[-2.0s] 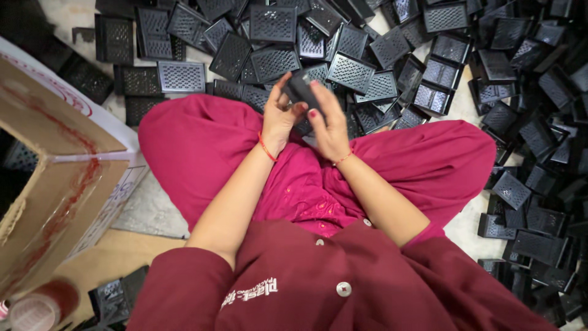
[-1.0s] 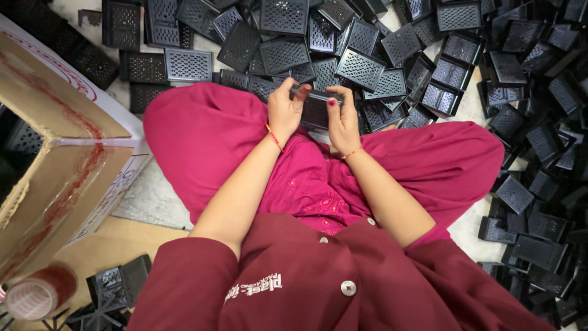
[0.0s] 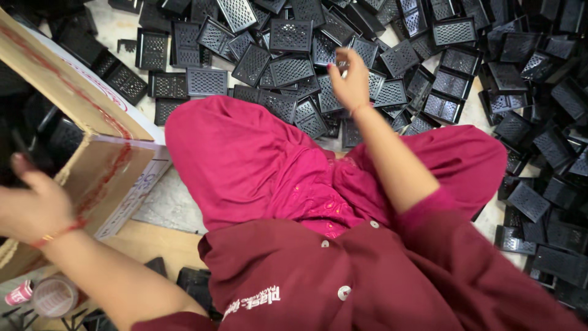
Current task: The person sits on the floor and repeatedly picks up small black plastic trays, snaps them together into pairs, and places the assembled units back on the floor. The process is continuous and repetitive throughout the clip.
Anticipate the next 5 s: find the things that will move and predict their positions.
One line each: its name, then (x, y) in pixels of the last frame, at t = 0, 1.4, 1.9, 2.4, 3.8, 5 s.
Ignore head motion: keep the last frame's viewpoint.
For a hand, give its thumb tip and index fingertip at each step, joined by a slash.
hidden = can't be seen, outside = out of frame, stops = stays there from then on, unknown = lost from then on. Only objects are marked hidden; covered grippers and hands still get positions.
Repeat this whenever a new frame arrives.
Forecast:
black perforated plastic tray: hidden (294, 128) (283, 139) (292, 135) (295, 127) (306, 122)
left hand: (24, 168)/(10, 174) (296, 127)/(299, 109) (282, 135)/(287, 124) (291, 132)/(297, 122) (297, 123)/(305, 110) (306, 117)/(314, 98)
right hand: (328, 61)/(336, 46) (517, 93)/(512, 83) outside unknown

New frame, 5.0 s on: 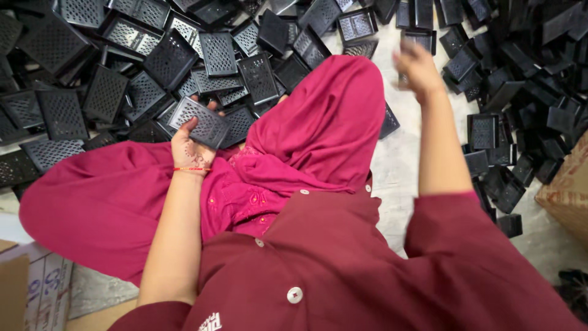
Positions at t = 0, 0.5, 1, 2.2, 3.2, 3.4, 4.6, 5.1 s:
black perforated plastic tray: (198, 122) (207, 123) (182, 131) (177, 129) (183, 134) (185, 134) (215, 117) (216, 107)
left hand: (194, 117)/(194, 94) (199, 117)/(200, 94) (170, 124)/(176, 106) (166, 124)/(171, 105) (173, 129)/(178, 107) (173, 130)/(180, 109) (190, 105)/(210, 88) (182, 95)/(218, 87)
right hand: (388, 50)/(396, 39) (339, 49)/(351, 47) (464, 108)/(480, 104) unknown

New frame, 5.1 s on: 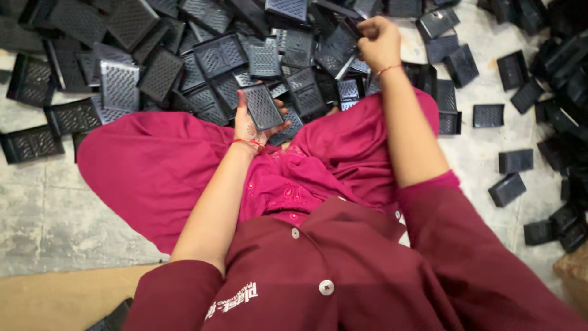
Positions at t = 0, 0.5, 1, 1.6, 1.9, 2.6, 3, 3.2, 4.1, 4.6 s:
black perforated plastic tray: (263, 107) (258, 56) (246, 34) (251, 63) (241, 94) (266, 106) (258, 102) (259, 100) (265, 101) (259, 100)
black perforated plastic tray: (342, 13) (286, 123) (279, 125) (281, 164) (286, 112) (277, 108) (266, 101) (267, 97) (273, 97) (267, 97)
left hand: (235, 89)/(269, 88) (260, 48)/(241, 27) (244, 25)/(225, 16) (226, 47)/(253, 47) (222, 75)/(240, 75) (269, 113)/(248, 72) (257, 101)/(246, 78) (259, 104)/(249, 77) (269, 102)/(255, 77) (265, 105)/(255, 80)
right hand: (358, 36)/(353, 19) (284, 100)/(278, 72) (288, 82)/(297, 65) (276, 192)/(273, 150) (279, 130)/(286, 88) (279, 89)/(270, 81) (267, 111)/(261, 85) (269, 109)/(261, 81) (281, 103)/(269, 83) (276, 106)/(263, 83)

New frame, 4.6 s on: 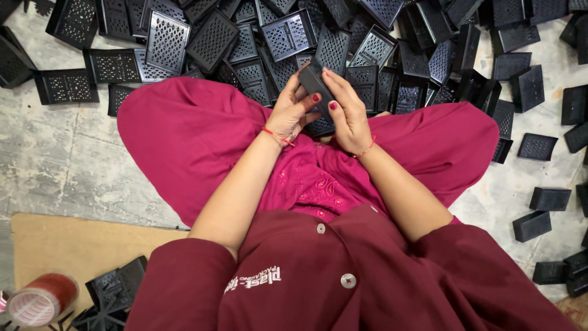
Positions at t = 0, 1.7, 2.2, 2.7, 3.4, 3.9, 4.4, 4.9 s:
black perforated plastic tray: (314, 90) (41, 104) hidden hidden hidden hidden hidden hidden
black perforated plastic tray: (322, 88) (52, 103) hidden hidden hidden hidden hidden hidden
open cardboard box with red tape: hidden (14, 175) (8, 169) outside outside outside stops
black perforated plastic tray: hidden hidden hidden hidden hidden hidden (240, 41) (317, 86)
left hand: (318, 96)/(310, 65) (144, 122)/(111, 109) (41, 169)/outside unknown
right hand: (334, 102)/(326, 75) (336, 81)/(334, 73) (324, 93)/(321, 89) (323, 93)/(320, 88) (317, 97)/(315, 92) (314, 99)/(313, 94) (311, 98)/(313, 84) (332, 89)/(354, 44)

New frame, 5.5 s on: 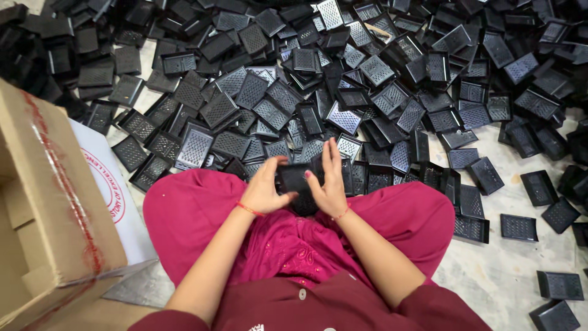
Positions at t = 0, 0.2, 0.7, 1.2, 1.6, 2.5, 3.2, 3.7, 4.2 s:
black perforated plastic tray: (292, 178) (289, 177) (293, 184) (291, 181) (296, 190) stops
black perforated plastic tray: (312, 184) (304, 185) (299, 184) (297, 181) (302, 190) (306, 191) (303, 186) (301, 189) (300, 190)
left hand: (292, 192)/(283, 160) (294, 188)/(279, 156) (287, 181)/(293, 166) (285, 179)/(294, 167) (293, 185)/(294, 166) (292, 186)/(296, 166) (293, 188)/(294, 165) (298, 192)/(295, 169) (298, 191)/(295, 169)
right hand: (310, 174)/(327, 144) (298, 189)/(305, 156) (296, 189)/(297, 162) (293, 190)/(292, 165) (297, 190)/(293, 166) (303, 190)/(301, 168) (307, 186)/(301, 166) (302, 189)/(296, 172) (302, 190)/(296, 172)

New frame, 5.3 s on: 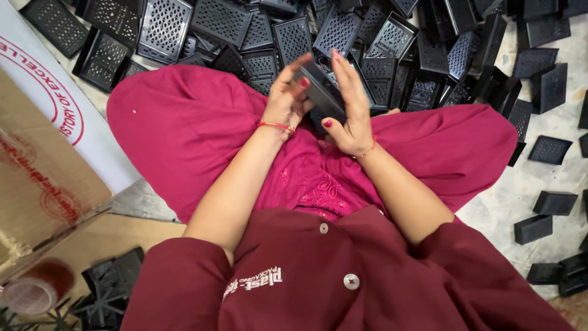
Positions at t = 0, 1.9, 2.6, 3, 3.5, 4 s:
black perforated plastic tray: hidden (339, 78) (410, 40) (340, 89) (322, 99) (354, 79)
black perforated plastic tray: hidden (319, 104) (321, 95) (286, 76) (301, 91) (297, 97)
left hand: (307, 81)/(307, 55) outside (312, 75)/(326, 58) (259, 75)/(265, 53) (288, 61)/(288, 58) (281, 97)/(289, 53)
right hand: (321, 115)/(333, 63) (336, 97)/(355, 54) (414, 53)/(433, 31) (353, 89)/(347, 48) (313, 117)/(320, 70) (347, 98)/(359, 49)

